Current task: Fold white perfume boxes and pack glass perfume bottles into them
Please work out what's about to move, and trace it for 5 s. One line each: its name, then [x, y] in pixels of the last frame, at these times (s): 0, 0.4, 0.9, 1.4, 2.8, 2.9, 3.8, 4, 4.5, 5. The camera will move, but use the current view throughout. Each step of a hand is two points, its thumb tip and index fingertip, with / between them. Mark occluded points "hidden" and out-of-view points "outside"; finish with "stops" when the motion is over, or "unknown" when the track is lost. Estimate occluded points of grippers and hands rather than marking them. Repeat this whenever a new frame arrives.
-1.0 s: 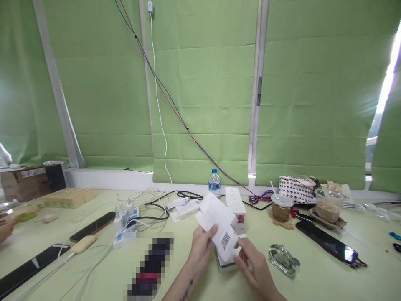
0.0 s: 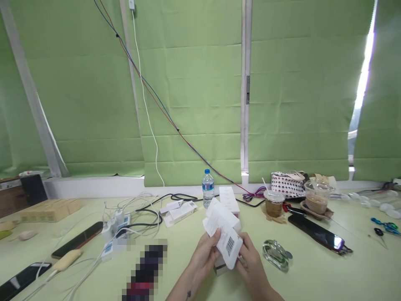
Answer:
white perfume box with green picture: [223, 231] [197, 211] [179, 204] [179, 204] [179, 204] [179, 204] [179, 204] [179, 204] [179, 204] hidden
white cardboard insert: [222, 264] [225, 254] [230, 251] [218, 252] [221, 257] [221, 257] [221, 257] [221, 257] [223, 259] [197, 227]
green glass perfume bottle: hidden hidden hidden [223, 265] [196, 223] [188, 222] [282, 280] [285, 270] [277, 273] [277, 273]
round metallic bottle cap: hidden hidden hidden hidden [237, 253] [236, 251] [293, 239] [292, 242] stops
left hand: [221, 229]/[222, 226] [195, 210]/[195, 208] [223, 262]/[221, 235] [208, 232]/[207, 232] [199, 218]/[198, 212] [187, 213]/[189, 212] [264, 279]/[268, 263] [267, 273]/[276, 261] [213, 233]/[219, 223] unknown
right hand: [235, 253]/[225, 248] [234, 256]/[220, 251] [244, 268]/[241, 275] [240, 259]/[229, 254] [240, 256]/[232, 253] [239, 252]/[232, 248] [301, 247]/[284, 232] [304, 250]/[292, 234] [247, 278]/[240, 279] [236, 254]/[229, 257]

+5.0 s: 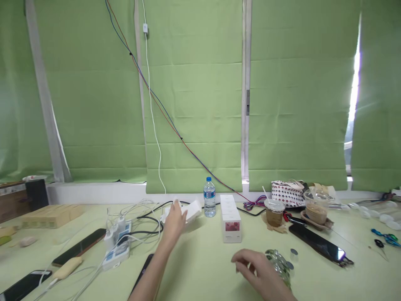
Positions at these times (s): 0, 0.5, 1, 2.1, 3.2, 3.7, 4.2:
white cardboard insert: [198, 228] [182, 205] stops
white perfume box with red picture: [232, 230] [231, 230] [231, 261] [226, 253] [229, 257] [216, 276] [201, 265]
right hand: [238, 262]/[232, 265] [237, 226]/[230, 220] [239, 249]/[229, 247] [238, 262]/[232, 261] [230, 267]/[229, 261] [233, 276]/[226, 276] [239, 278]/[232, 265]

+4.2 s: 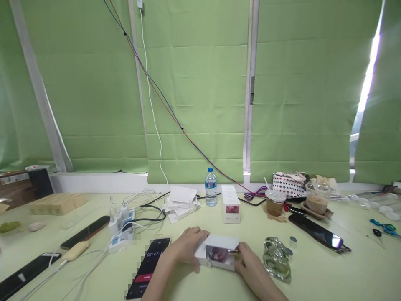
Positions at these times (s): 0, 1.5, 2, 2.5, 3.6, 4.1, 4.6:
green glass perfume bottle: [278, 266] [278, 266] [278, 266] [278, 266] [278, 241] [286, 236] [284, 240]
green glass perfume bottle: [274, 247] [274, 247] [274, 247] [274, 247] [276, 233] [281, 227] [280, 233]
white perfume box with red picture: [202, 250] [183, 244] [183, 244] [183, 244] [183, 244] [183, 244] [193, 247]
white cardboard insert: [222, 252] [224, 243] [220, 245] [220, 245] [220, 245] [220, 245] [215, 248]
pink glass perfume bottle: [218, 254] [217, 241] [206, 211] [274, 268] [281, 251] [290, 244] [290, 250]
round metallic bottle cap: hidden [231, 251] [272, 262] [319, 276] [301, 243] [305, 248] [308, 255]
left hand: [201, 275]/[210, 236] [220, 255]/[224, 230] [207, 208]/[205, 206] [283, 278]/[270, 259] [290, 267]/[272, 227] [305, 272]/[270, 218] [194, 269]/[202, 228]
right hand: [238, 262]/[232, 251] [230, 254]/[226, 255] unknown

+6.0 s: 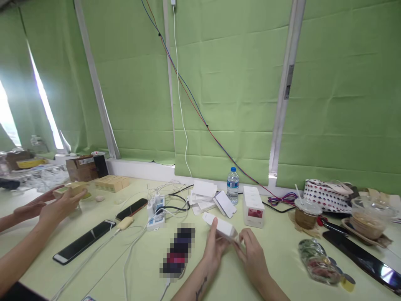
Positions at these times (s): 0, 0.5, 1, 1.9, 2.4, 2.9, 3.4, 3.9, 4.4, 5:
white perfume box with red picture: [221, 227] [223, 226] [226, 228] [222, 217] [206, 211] stops
white perfume box with red picture: [254, 216] [254, 216] [254, 216] [254, 216] [252, 215] [254, 253] [248, 242] [249, 244] [220, 209] [241, 235]
white cardboard insert: hidden hidden hidden hidden hidden hidden hidden [263, 250] [257, 248] [269, 244]
left hand: [217, 219]/[223, 225] [223, 224]/[219, 219] [219, 220]/[225, 227] [217, 216]/[215, 213] [234, 235]/[231, 235] [255, 284]/[259, 229] [247, 260]/[246, 230] [239, 238]/[249, 226] [227, 218]/[218, 202] [236, 220]/[246, 228]
right hand: [237, 241]/[237, 242] [238, 236]/[235, 236] [232, 247]/[224, 238] [237, 242]/[228, 232] [255, 210]/[253, 206] [262, 251]/[257, 248] [263, 259]/[253, 250] [259, 247]/[253, 238] [271, 244]/[273, 248] [257, 252]/[253, 250]

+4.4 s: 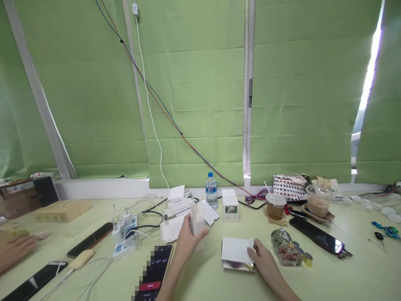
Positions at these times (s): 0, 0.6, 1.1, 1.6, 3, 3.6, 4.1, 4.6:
white perfume box with red picture: [199, 220] [220, 244] [218, 230] [185, 202] [180, 202] stops
white cardboard insert: [237, 253] [245, 246] [245, 246] [235, 252] [242, 254] [238, 251] [238, 251] [223, 243]
pink glass perfume bottle: hidden hidden hidden hidden [237, 253] outside [296, 259] [293, 264]
round metallic bottle cap: hidden hidden hidden hidden [253, 264] [323, 270] [311, 263] [311, 266]
left hand: [206, 228]/[197, 213] [214, 229]/[224, 235] [220, 239]/[223, 233] [196, 211]/[197, 212] [240, 266]/[243, 238] outside/[300, 284] [299, 276]/[285, 249] [231, 270]/[237, 250]
right hand: [249, 245]/[251, 249] [235, 257]/[232, 256] [228, 276]/[225, 249] [242, 247]/[245, 237] [252, 259]/[247, 255] [320, 274]/[320, 272] [320, 267]/[316, 257] [266, 268]/[254, 263]

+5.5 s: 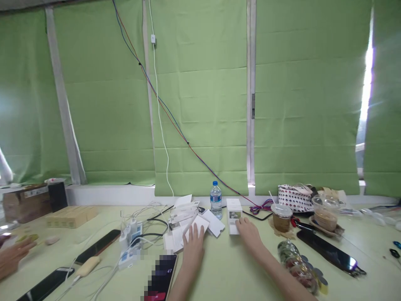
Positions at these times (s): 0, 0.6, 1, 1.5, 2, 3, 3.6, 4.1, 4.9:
white cardboard insert: [195, 228] [188, 210] [189, 219] [189, 219] [189, 219] [189, 219] [189, 219] hidden hidden
white perfume box with dark picture: [235, 224] [244, 256] [244, 263] [240, 264] [238, 254] [222, 243] [230, 244] [190, 209] [178, 214]
white cardboard insert: hidden hidden hidden hidden hidden [241, 260] [256, 257] [238, 259] [240, 257]
left hand: [196, 249]/[203, 227] [193, 217]/[196, 203] [252, 295]/[244, 252] [247, 283]/[244, 252] [242, 267]/[235, 241] [212, 226]/[223, 230] [225, 237]/[238, 243] [206, 213]/[210, 218] [238, 267]/[228, 237]
right hand: [244, 228]/[237, 227] [263, 259]/[248, 249] [254, 267]/[242, 254] [247, 262]/[245, 244] [251, 258]/[246, 255] [248, 264]/[243, 250] [245, 268]/[241, 268] [248, 262]/[242, 254] [254, 250]/[253, 244]

